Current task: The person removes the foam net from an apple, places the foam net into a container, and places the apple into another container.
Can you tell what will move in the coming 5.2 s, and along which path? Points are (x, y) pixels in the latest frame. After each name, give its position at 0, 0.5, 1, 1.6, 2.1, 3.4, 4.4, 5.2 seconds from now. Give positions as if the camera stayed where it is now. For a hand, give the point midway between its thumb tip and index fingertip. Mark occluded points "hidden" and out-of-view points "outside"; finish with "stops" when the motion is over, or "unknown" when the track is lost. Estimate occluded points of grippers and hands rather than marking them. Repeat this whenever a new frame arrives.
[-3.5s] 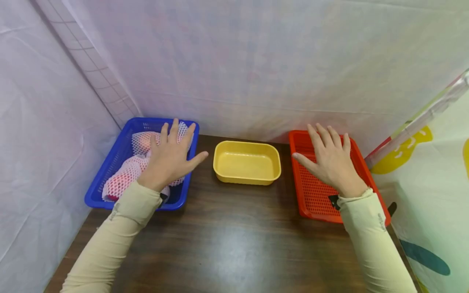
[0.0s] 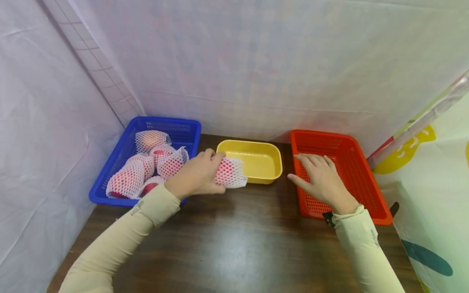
red apple: (223, 172) (235, 200) (236, 204) (235, 201) (239, 202) (254, 201) (268, 203) (268, 208)
white foam net: (229, 173) (240, 201) (241, 205) (241, 201) (242, 202) (250, 201) (241, 198) (245, 158)
left hand: (222, 171) (232, 200) (236, 203) (233, 199) (237, 201) (231, 205) (217, 199) (223, 162)
right hand: (289, 167) (275, 185) (264, 194) (259, 198) (252, 204) (257, 204) (266, 202) (266, 207)

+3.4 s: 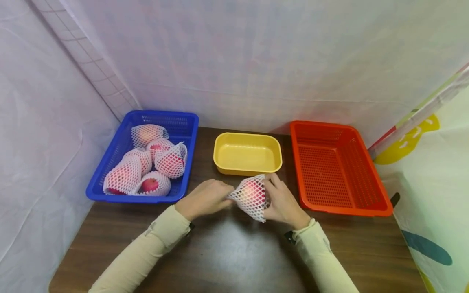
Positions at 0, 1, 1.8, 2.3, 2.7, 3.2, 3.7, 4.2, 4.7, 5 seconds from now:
red apple: (254, 196) (267, 198) (268, 202) (267, 204) (266, 204) (264, 200) (262, 198) (286, 171) (313, 133) (310, 138)
white foam net: (250, 196) (241, 193) (244, 152) (246, 155) (244, 158) stops
left hand: (230, 200) (216, 194) (221, 156) (227, 157) (225, 159) (224, 167) (216, 178) (212, 177) stops
right hand: (257, 199) (265, 197) (266, 202) (265, 203) (264, 203) (262, 199) (260, 197) (285, 169) (311, 132) (308, 139)

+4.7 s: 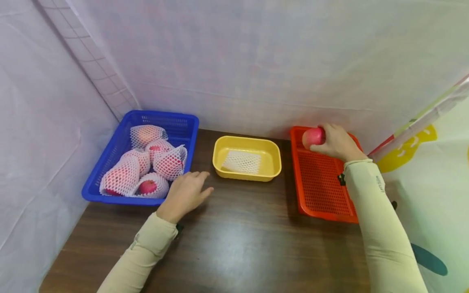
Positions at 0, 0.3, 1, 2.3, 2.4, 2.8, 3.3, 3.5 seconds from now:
red apple: (314, 138) (310, 144) (307, 152) stops
left hand: (209, 181) (211, 182) (214, 183) (219, 185) (218, 185) (202, 164) (167, 130) (159, 124)
right hand: (311, 137) (308, 144) (306, 145) (281, 192) (281, 192) (280, 192) (275, 198) (273, 199)

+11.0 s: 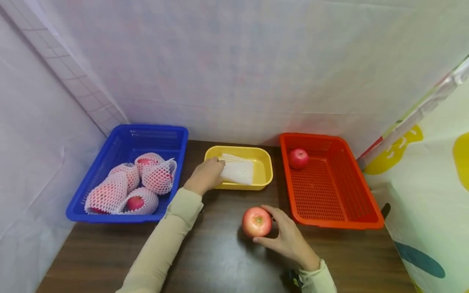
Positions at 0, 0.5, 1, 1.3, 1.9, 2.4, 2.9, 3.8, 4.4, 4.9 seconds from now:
red-yellow apple: (257, 223) (255, 223) (260, 217) (300, 173) (319, 152) (318, 159) stops
left hand: (220, 173) (213, 199) (210, 213) (212, 214) (210, 215) (209, 216) (211, 215) (211, 217) (192, 187) (153, 147)
right hand: (255, 222) (254, 221) (261, 215) (301, 172) (319, 153) (318, 161) (319, 151) (260, 205) (254, 211) (251, 214)

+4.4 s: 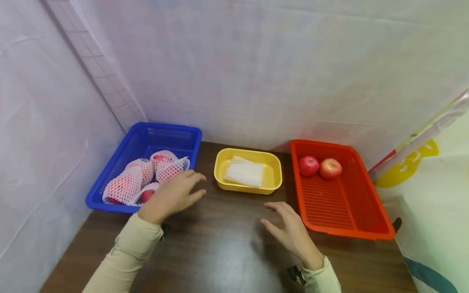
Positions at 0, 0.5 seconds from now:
left hand: (203, 184) (168, 145)

